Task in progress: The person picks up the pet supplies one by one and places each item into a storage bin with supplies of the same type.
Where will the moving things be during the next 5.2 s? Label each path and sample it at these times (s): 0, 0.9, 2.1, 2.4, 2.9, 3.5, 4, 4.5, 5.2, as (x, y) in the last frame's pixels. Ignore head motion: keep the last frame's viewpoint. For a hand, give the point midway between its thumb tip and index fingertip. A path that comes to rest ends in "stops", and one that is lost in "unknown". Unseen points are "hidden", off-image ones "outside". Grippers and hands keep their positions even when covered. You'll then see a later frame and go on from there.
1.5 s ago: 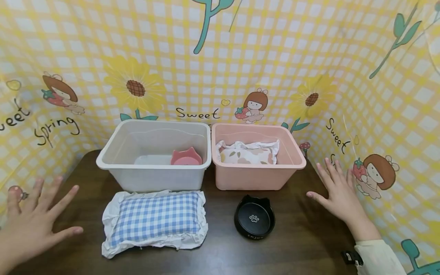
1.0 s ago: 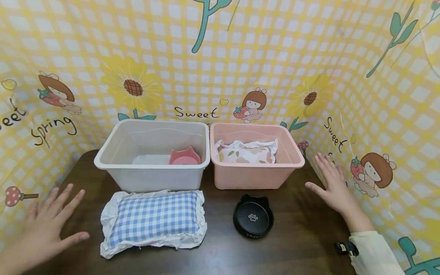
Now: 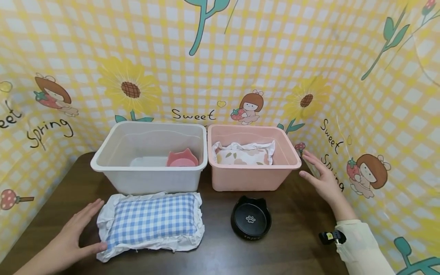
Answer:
blue gingham pillow with white frill: (152, 222) (152, 222) (156, 219) (156, 219) (155, 219) (155, 215) (158, 208) (165, 202) (179, 183)
left hand: (101, 222) (111, 227) (114, 227) (114, 226) (113, 224) (108, 220) (106, 211) (111, 203) (123, 182)

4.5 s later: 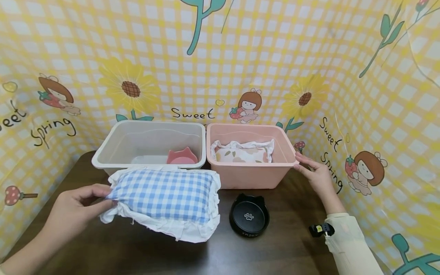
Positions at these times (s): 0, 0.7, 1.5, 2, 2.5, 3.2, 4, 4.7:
blue gingham pillow with white frill: (164, 199) (177, 180) (201, 153) (221, 137) (231, 129) (243, 126) (246, 135) (250, 143)
left hand: (110, 199) (122, 178) (149, 151) (174, 134) (187, 125) (207, 122) (219, 130) (227, 135)

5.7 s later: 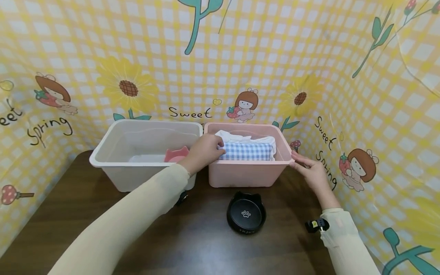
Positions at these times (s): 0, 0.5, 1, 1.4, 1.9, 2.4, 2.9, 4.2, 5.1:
black pet bowl with paw print: (246, 213) (246, 213) (246, 213) (246, 213) (246, 213) (246, 213) (246, 213) (243, 211) (224, 193)
left hand: (218, 149) (221, 153) (229, 171) (230, 184) (230, 191) (232, 193) (232, 194) (234, 188) (222, 171)

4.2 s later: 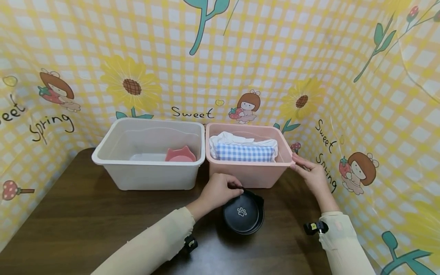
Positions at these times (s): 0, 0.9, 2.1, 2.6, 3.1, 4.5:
black pet bowl with paw print: (243, 212) (226, 193) (187, 149) (164, 134) (145, 139) (143, 156)
left hand: (236, 188) (224, 171) (186, 128) (159, 113) (140, 121) (139, 147)

